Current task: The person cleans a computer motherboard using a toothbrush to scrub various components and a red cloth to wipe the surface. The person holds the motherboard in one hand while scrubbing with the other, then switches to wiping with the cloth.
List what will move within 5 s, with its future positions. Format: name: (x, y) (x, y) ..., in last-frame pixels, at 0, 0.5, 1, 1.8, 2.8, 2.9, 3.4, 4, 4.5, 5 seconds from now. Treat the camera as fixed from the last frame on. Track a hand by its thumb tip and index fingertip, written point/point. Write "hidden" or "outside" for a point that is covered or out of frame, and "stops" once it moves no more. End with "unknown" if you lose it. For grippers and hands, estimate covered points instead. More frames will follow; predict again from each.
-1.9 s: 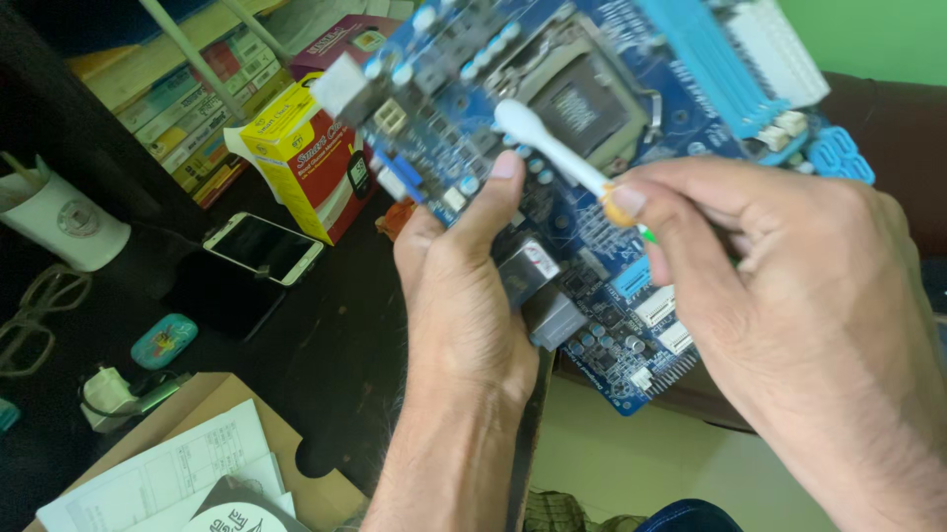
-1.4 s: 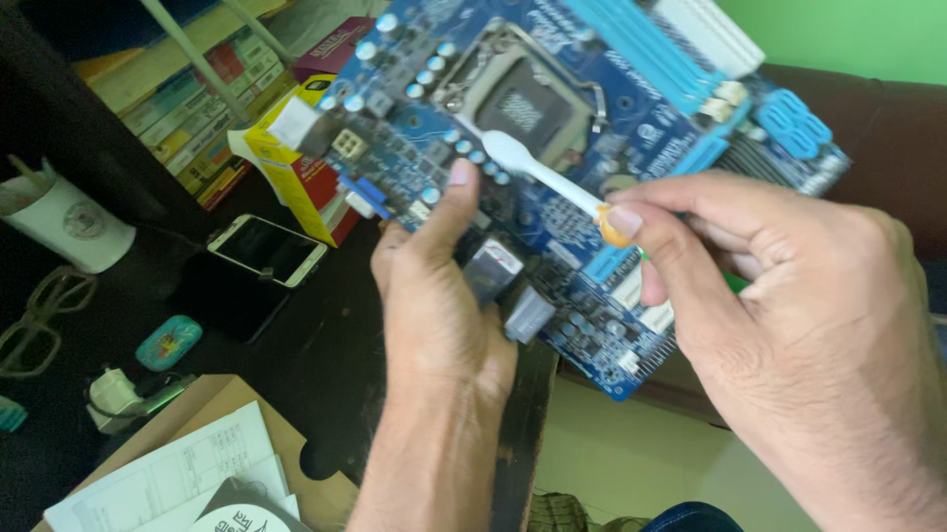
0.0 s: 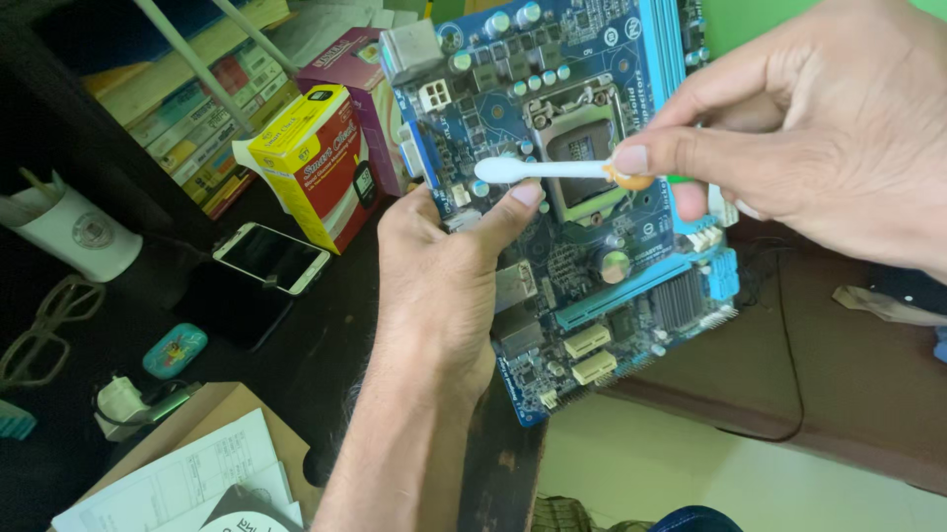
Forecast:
blue computer motherboard: (565, 199) (594, 218) (575, 194) (590, 195) (539, 192) (528, 186) (587, 204) (591, 203) (585, 220) (580, 257)
green and white toothbrush: (629, 171) (659, 193) (611, 169) (605, 191) (680, 193) (708, 171) (693, 131) (636, 182) (721, 145) (782, 160)
left hand: (531, 192)/(520, 169) (526, 213)/(521, 190) (520, 187)/(514, 175) (537, 183)/(529, 164) (514, 183)/(507, 170) (492, 180)/(484, 164) (520, 196)/(517, 176) (535, 190)/(528, 176) (555, 218)/(553, 199) (538, 255)/(537, 231)
right hand: (643, 159)/(634, 165) (661, 175)/(679, 187) (621, 156)/(627, 175) (619, 182)/(635, 202) (703, 167)/(686, 177) (726, 165)/(710, 176) (716, 128)/(686, 115) (689, 187)/(660, 172) (761, 131)/(723, 117) (833, 158)/(787, 142)

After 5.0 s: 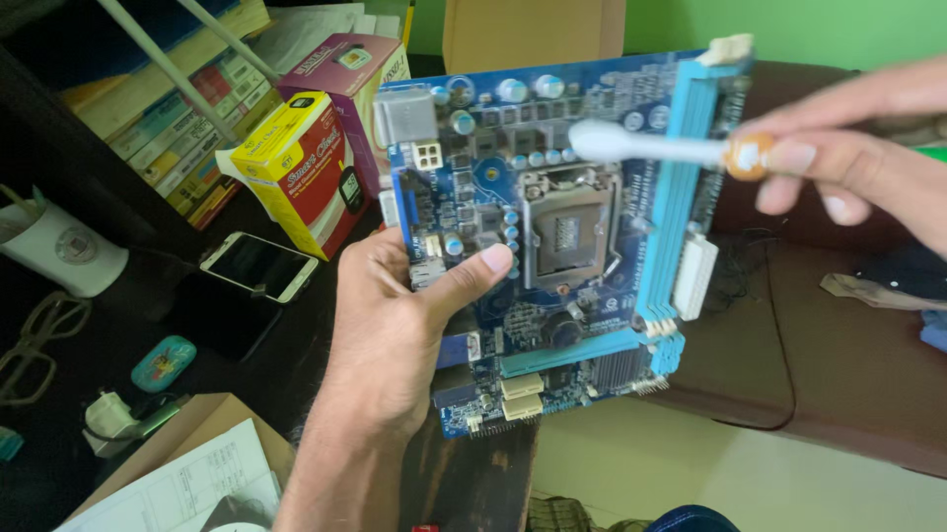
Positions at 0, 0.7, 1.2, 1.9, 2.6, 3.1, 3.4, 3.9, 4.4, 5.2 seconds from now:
blue computer motherboard: (550, 259) (558, 259) (562, 222) (563, 232) (552, 268) (554, 258) (526, 247) (534, 228) (514, 219) (516, 213)
green and white toothbrush: (747, 155) (664, 149) (716, 125) (770, 161) (708, 195) (652, 267) (620, 290) (643, 251) (639, 258) (669, 218)
left hand: (508, 258)/(507, 234) (514, 254)/(512, 228) (524, 260)/(520, 224) (522, 268)/(516, 239) (518, 265)/(522, 246) (521, 246)/(521, 223) (488, 239)/(483, 218) (482, 211)/(474, 196) (444, 208)/(437, 194) (463, 206)/(461, 188)
right hand: (795, 152)/(752, 138) (707, 142)/(674, 137) (779, 115)/(730, 139) (816, 145)/(778, 158) (734, 201)/(710, 184) (715, 269)/(687, 254) (677, 293)/(642, 277) (682, 268)/(660, 246) (677, 279)/(654, 258) (698, 230)/(686, 219)

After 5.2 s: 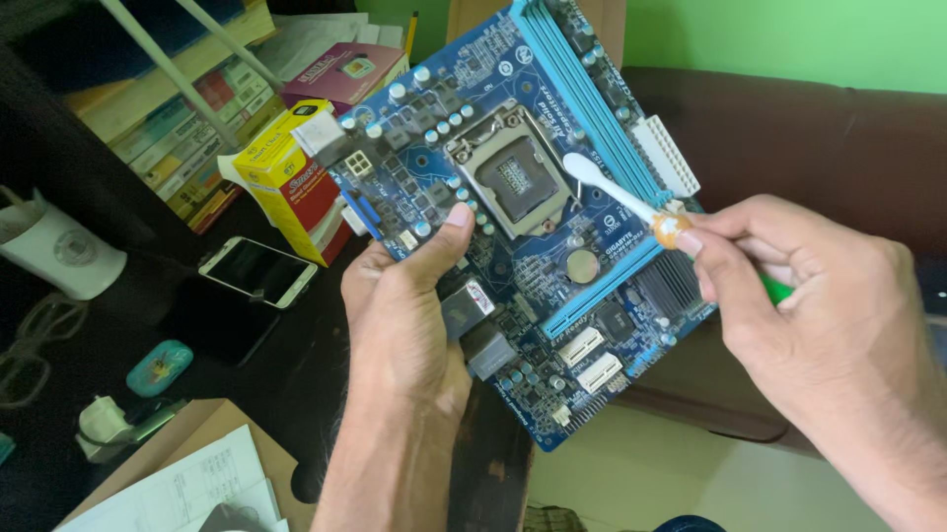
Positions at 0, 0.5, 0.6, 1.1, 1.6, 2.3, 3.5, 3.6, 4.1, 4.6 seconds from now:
blue computer motherboard: (521, 222) (555, 244) (550, 251) (486, 263) (489, 253) (493, 258) (476, 244) (470, 247) (484, 241) (479, 235)
green and white toothbrush: (670, 229) (774, 176) (741, 187) (505, 245) (498, 275) (501, 279) (511, 254) (534, 244) (692, 305) (685, 328)
left hand: (468, 214)/(467, 196) (490, 238)/(489, 216) (486, 242)/(486, 225) (392, 246)/(407, 233) (388, 241)/(400, 231) (393, 244)/(404, 235) (390, 232)/(398, 217) stops
right hand: (698, 242)/(686, 230) (728, 213)/(751, 198) (703, 231)/(731, 206) (517, 201)/(524, 151) (534, 183)/(544, 148) (525, 208)/(536, 170) (539, 285)/(528, 249) (573, 269)/(558, 242) (715, 322)/(709, 310) (715, 337)/(714, 326)

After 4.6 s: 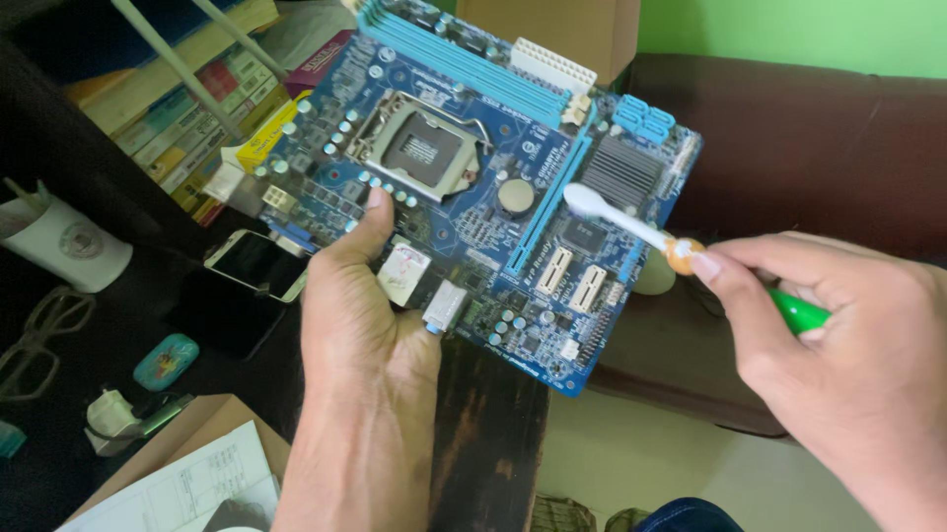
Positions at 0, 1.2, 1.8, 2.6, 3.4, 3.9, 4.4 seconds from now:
blue computer motherboard: (471, 189) (483, 200) (449, 222) (454, 226) (457, 226) (474, 244) (457, 240)
green and white toothbrush: (685, 256) (623, 294) (698, 220) (621, 241) (573, 215) (584, 206) (612, 204)
left hand: (375, 195)/(383, 176) (405, 215)/(398, 206) (398, 232)/(389, 219) (392, 234)/(382, 223) (397, 238)/(395, 234) (415, 243)/(409, 234) (398, 238)/(393, 227)
right hand: (715, 260)/(713, 250) (646, 296)/(646, 282) (708, 222)/(697, 208) (637, 227)/(624, 211) (580, 212)/(571, 202) (588, 199)/(577, 186) (629, 207)/(621, 206)

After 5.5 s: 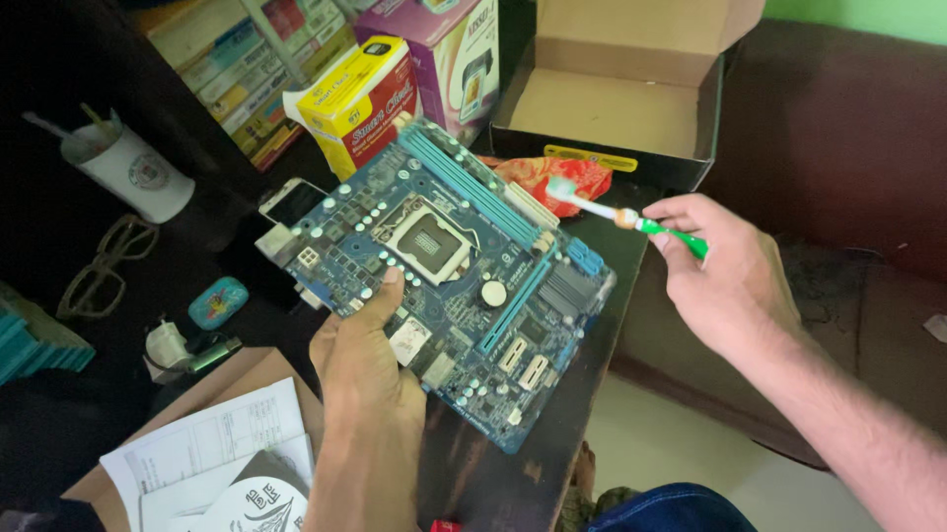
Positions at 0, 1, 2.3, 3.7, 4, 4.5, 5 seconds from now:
blue computer motherboard: (451, 278) (431, 241) (498, 195) (551, 231) (542, 201) (517, 206) (519, 209)
green and white toothbrush: (630, 219) (606, 276) (606, 276) hidden hidden hidden hidden
red patterned cloth: (555, 180) (569, 148) (608, 124) (868, 142) (649, 365) (870, 91) (895, 105)
left hand: (395, 273)/(385, 262) (365, 260)/(364, 249) (454, 182)/(451, 166) (514, 205)/(510, 179) (508, 177)/(493, 156) (479, 180)/(458, 153) (476, 178)/(463, 157)
right hand: (661, 240)/(650, 216) (517, 213)/(494, 159) (621, 119)/(624, 80) (925, 122)/(922, 82) (698, 310)/(660, 298) (870, 197)/(835, 187) outside

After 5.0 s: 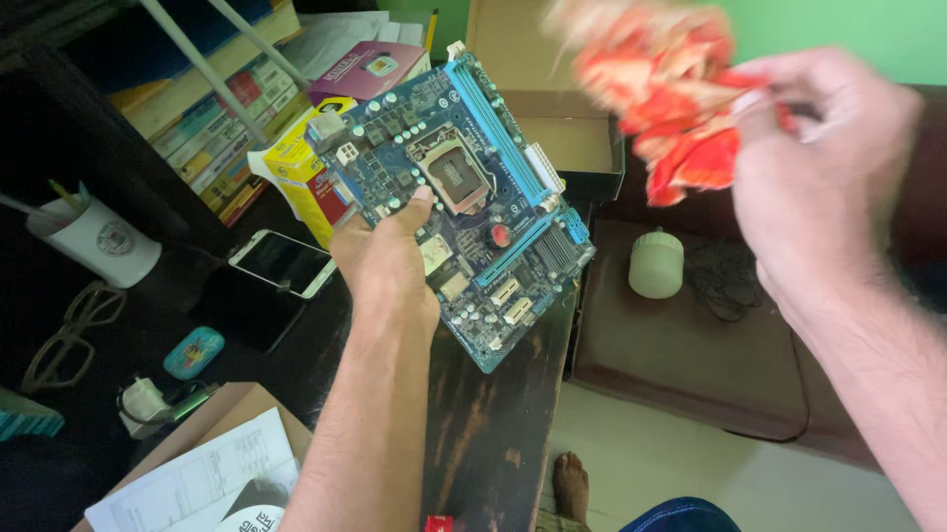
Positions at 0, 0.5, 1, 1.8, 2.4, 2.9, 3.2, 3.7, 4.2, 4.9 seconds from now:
blue computer motherboard: (462, 211) (469, 213) (481, 218) (499, 227) (477, 234) (465, 210) (465, 220) (449, 224) (457, 213) (501, 170)
red patterned cloth: (666, 96) (562, 261) (516, 206) (522, 156) (585, 129) (494, 216) (547, 217) (541, 194) (525, 132) (648, 150)
left hand: (425, 190)/(413, 177) (437, 197)/(416, 176) (450, 195)/(442, 180) (463, 204)/(457, 190) (421, 225)/(415, 215) (408, 204)/(404, 192) (414, 214)/(415, 205) (382, 206)/(389, 188) (378, 208)/(415, 196) (294, 192)/(347, 195)
right hand: (736, 108)/(722, 88) (578, 243)/(564, 224) (546, 247)/(523, 223) (548, 213)/(521, 175) (614, 171)/(588, 131) (513, 271)/(493, 251) (582, 229)/(567, 207) (569, 283)/(516, 260) (520, 196)/(516, 190) (646, 70)/(653, 47)

